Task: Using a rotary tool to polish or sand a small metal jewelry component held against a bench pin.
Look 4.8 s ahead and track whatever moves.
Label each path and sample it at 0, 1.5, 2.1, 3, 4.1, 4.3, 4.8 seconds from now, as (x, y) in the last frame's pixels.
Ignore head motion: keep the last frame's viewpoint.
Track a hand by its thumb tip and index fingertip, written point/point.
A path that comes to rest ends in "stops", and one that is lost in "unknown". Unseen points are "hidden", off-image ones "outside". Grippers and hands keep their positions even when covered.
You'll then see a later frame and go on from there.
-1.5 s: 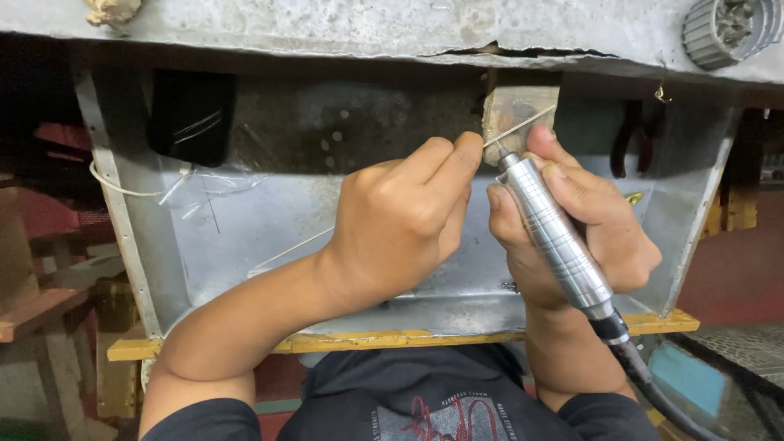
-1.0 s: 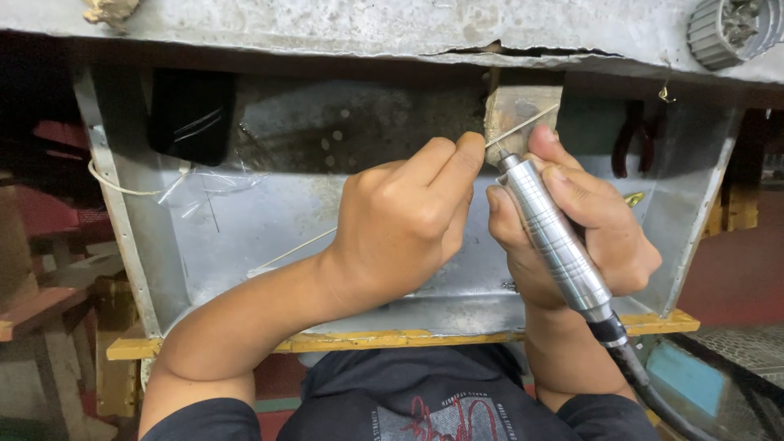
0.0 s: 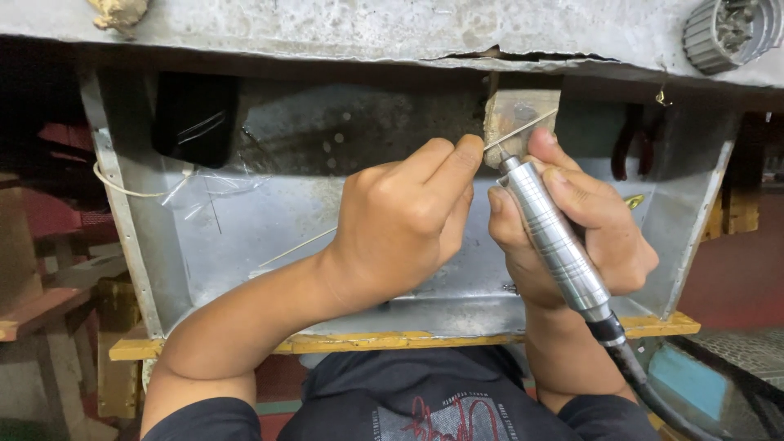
silver rotary tool handpiece: (555, 239) (623, 205) (697, 259) outside outside outside (592, 268)
thin metal jewelry strip: (500, 140) (431, 135) (515, 182) (521, 188) (521, 191) (524, 175) (494, 132)
left hand: (454, 172)/(476, 146) (395, 168)/(415, 179) (470, 197)/(486, 186) (494, 192)/(491, 193) (490, 192)/(489, 193) (496, 180)/(501, 174) (466, 158)/(476, 149)
right hand: (495, 192)/(550, 182) (577, 130)/(584, 195) (651, 197)/(630, 204) outside outside outside (520, 232)/(566, 200)

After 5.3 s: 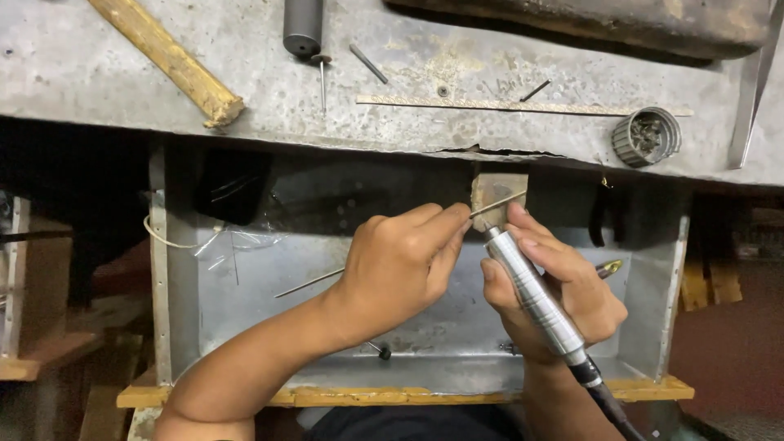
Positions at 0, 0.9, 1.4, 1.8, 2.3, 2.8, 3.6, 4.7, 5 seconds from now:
left hand: (459, 229)/(469, 216) (451, 232)/(466, 213) (445, 231)/(466, 213) (455, 229)/(468, 214) (449, 229)/(464, 218) (437, 235)/(466, 217) (449, 235)/(468, 213) (444, 232)/(466, 214) (437, 235)/(466, 214)
right hand: (482, 265)/(525, 248) (478, 259)/(518, 249) (471, 256)/(518, 249) (480, 253)/(521, 249) (476, 252)/(520, 247) stops

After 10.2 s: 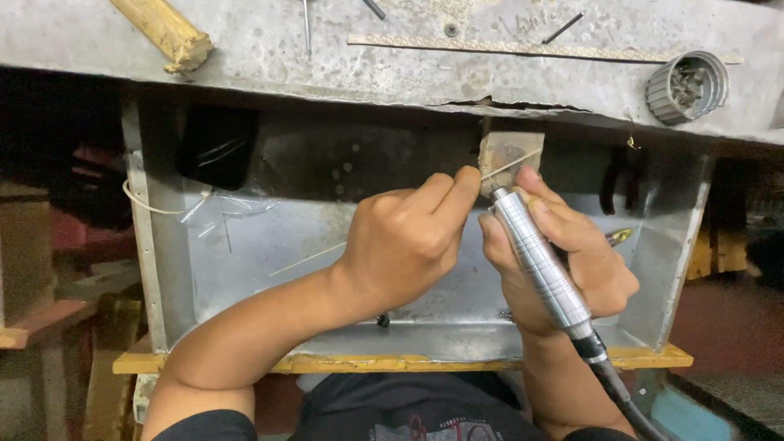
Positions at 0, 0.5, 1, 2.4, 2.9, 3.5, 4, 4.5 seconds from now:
silver rotary tool handpiece: (541, 260) (541, 262) (539, 260) (541, 260) (543, 260) (538, 260) (538, 260) (612, 279)
left hand: (436, 203)/(470, 179) (448, 202)/(473, 180) (448, 200)/(471, 178) (443, 199)/(472, 178) (450, 198)/(472, 178) (443, 198)/(470, 177) (442, 201)/(470, 178) (454, 194)/(464, 188)
right hand: (482, 218)/(534, 210) (486, 221)/(536, 213) (483, 219)/(533, 214) (483, 215)/(535, 210) (486, 217)/(536, 211) (481, 216)/(534, 213) (479, 217)/(533, 213) (573, 235)/(589, 221)

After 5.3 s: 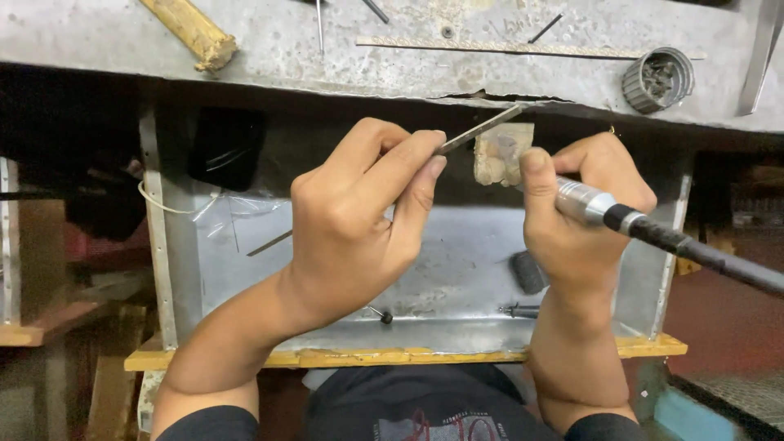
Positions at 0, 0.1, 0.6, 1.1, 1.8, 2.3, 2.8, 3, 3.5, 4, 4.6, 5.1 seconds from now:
silver rotary tool handpiece: (582, 202) (588, 210) (650, 248) (555, 250) (530, 236) stops
thin metal jewelry strip: (461, 138) (459, 139) (479, 158) (483, 158) stops
left hand: (428, 154)/(441, 141) (430, 153)/(440, 142) (459, 173)/(469, 177) (464, 175)/(457, 193) (463, 178)/(471, 170) (449, 188)/(470, 164) (448, 190)/(469, 162) (448, 188)/(469, 162) (456, 184)/(470, 165) (448, 188)/(469, 164) stops
right hand: (533, 146)/(553, 185) (546, 153)/(561, 189) (675, 304)/(668, 215) (503, 227)/(546, 204) (484, 207)/(525, 193) (482, 206)/(524, 193) (484, 192)/(524, 193) (485, 193)/(525, 194) (483, 202)/(527, 191) (485, 196)/(526, 191) (489, 188)/(527, 191) (485, 199)/(526, 194)

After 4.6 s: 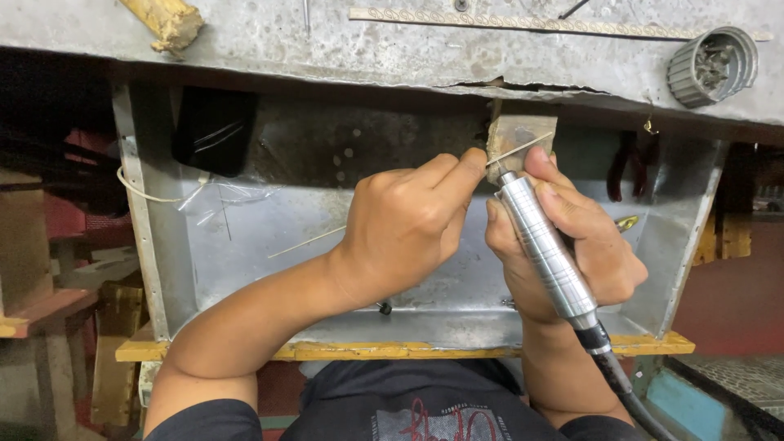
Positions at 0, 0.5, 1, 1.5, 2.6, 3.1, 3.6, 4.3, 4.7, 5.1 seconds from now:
left hand: (448, 185)/(477, 159) (455, 185)/(479, 164) (448, 186)/(478, 158) (463, 186)/(482, 165) (449, 188)/(480, 161) (480, 173)/(457, 209) (477, 176)/(467, 208) (476, 181)/(483, 176) (471, 182)/(483, 169) (458, 189)/(482, 164)
right hand: (500, 190)/(544, 197) (495, 202)/(543, 200) (492, 191)/(538, 196) (495, 206)/(544, 200) (493, 197)/(543, 199) (499, 207)/(549, 199) (495, 207)/(545, 198) (495, 213)/(545, 196) (495, 211)/(545, 198) (494, 206)/(545, 197)

